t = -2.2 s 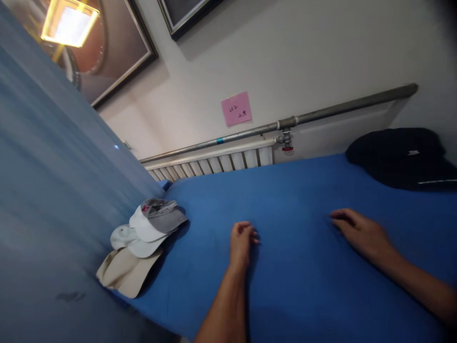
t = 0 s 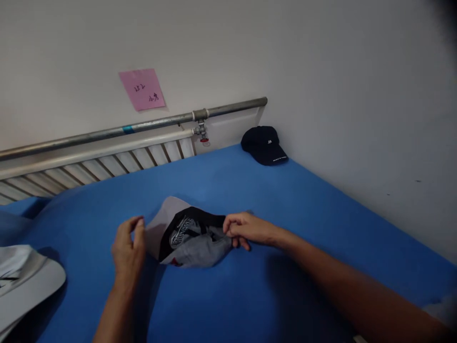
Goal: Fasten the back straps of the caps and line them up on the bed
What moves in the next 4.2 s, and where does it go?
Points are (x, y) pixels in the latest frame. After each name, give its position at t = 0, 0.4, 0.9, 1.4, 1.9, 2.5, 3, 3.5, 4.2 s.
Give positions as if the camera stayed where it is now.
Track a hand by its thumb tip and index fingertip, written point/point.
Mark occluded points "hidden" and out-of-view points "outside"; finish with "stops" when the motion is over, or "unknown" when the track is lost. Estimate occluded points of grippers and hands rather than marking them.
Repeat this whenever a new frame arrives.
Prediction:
gray baseball cap with red patch: (190, 237) (195, 241) (190, 247) (166, 261) (157, 270) (170, 256) (171, 257) (172, 255) (173, 254)
left hand: (147, 222)/(150, 220) (201, 261)/(198, 242) (187, 255)/(189, 234) (179, 244)/(179, 235) (172, 250)/(170, 240) (177, 245)/(176, 238) (182, 248)/(183, 245) (177, 242)/(177, 243) (176, 243)/(177, 245)
right hand: (231, 233)/(226, 233) (238, 215)/(232, 212) (243, 236)/(232, 230) (225, 264)/(218, 267) (189, 241)/(184, 244) (183, 241)/(182, 239) (182, 245)/(183, 243) (184, 238)/(188, 238) (187, 235)/(189, 231)

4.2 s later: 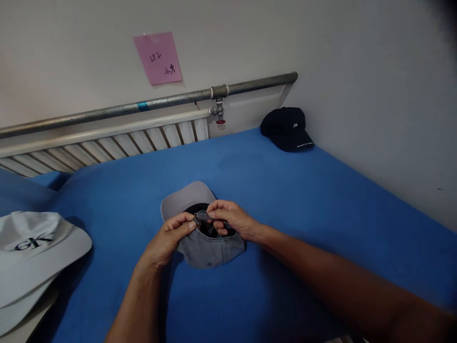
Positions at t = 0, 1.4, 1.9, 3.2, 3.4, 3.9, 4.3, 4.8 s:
left hand: (197, 222)/(198, 225) (199, 226)/(199, 229) (199, 226)/(197, 231) (200, 229)/(196, 235) (201, 230)/(198, 236) (201, 231)/(200, 236) (202, 232)/(204, 231) (195, 230)/(195, 229)
right hand: (209, 215)/(210, 212) (207, 223)/(207, 220) (206, 224)/(204, 221) (205, 223)/(203, 220) (201, 223)/(195, 219) (199, 236)/(198, 235) (200, 227)/(198, 225) (204, 221)/(203, 218)

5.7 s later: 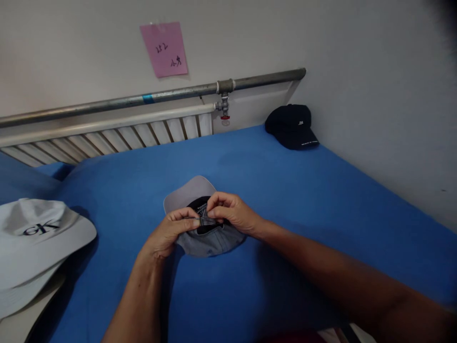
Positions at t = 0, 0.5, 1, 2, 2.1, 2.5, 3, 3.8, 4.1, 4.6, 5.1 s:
left hand: (201, 221)/(197, 222) (202, 222)/(198, 223) (203, 225)/(200, 223) (206, 219)/(204, 214) (207, 220)/(205, 214) (202, 216)/(200, 210) (202, 220)/(196, 214) (202, 217)/(196, 222) (203, 222)/(196, 227) (201, 222)/(193, 227) (200, 225)/(203, 226)
right hand: (209, 214)/(210, 212) (210, 219)/(208, 219) (210, 221)/(208, 221) (208, 215)/(207, 214) (209, 216)/(208, 214) (206, 215)/(205, 207) (205, 223)/(201, 215) (205, 229)/(200, 217) (207, 231)/(205, 220) (208, 228)/(203, 218) (208, 239)/(197, 228)

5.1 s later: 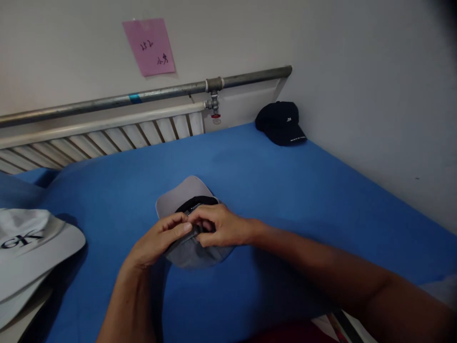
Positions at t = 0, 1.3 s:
right hand: (200, 239)/(189, 228) (204, 213)/(206, 208)

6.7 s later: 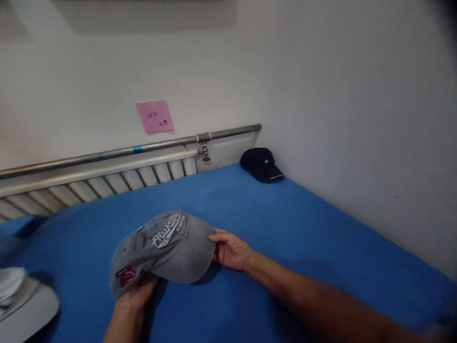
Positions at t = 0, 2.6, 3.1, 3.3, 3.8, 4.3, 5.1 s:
gray baseball cap with red patch: (164, 250) (239, 171) (239, 173) stops
white CK baseball cap: (23, 303) (23, 303) (23, 303) (23, 303) (23, 303) (23, 303) outside
right hand: (209, 238)/(207, 230) (251, 194)/(254, 190) (248, 188)/(249, 181) (249, 188)/(250, 180) (242, 199)/(242, 195) (222, 218)/(219, 216) (221, 221)/(219, 220)

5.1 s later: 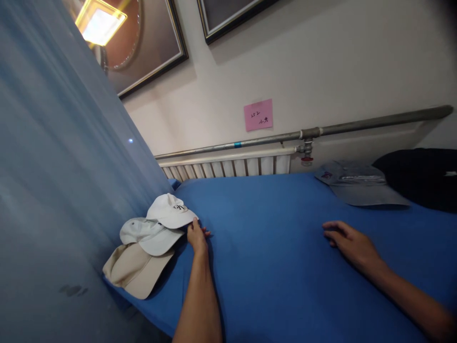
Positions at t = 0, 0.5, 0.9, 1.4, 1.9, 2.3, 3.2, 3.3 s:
white CK baseball cap: (171, 211) (180, 204) (267, 231) (265, 241) (267, 246) (266, 247) (265, 257) (266, 257)
left hand: (194, 218)/(197, 221) (197, 215)/(198, 216) (230, 219)/(227, 218) (235, 217)/(229, 207) (259, 237)/(258, 231) (257, 248)/(256, 240) (265, 250)/(264, 249) (267, 251)/(266, 250)
right hand: (327, 229)/(321, 227) (323, 229)/(319, 227) (326, 230)/(321, 226) (299, 249)/(296, 242) (307, 255)/(304, 255) (310, 251)/(302, 248) (288, 268)/(282, 271) (290, 258)/(286, 261)

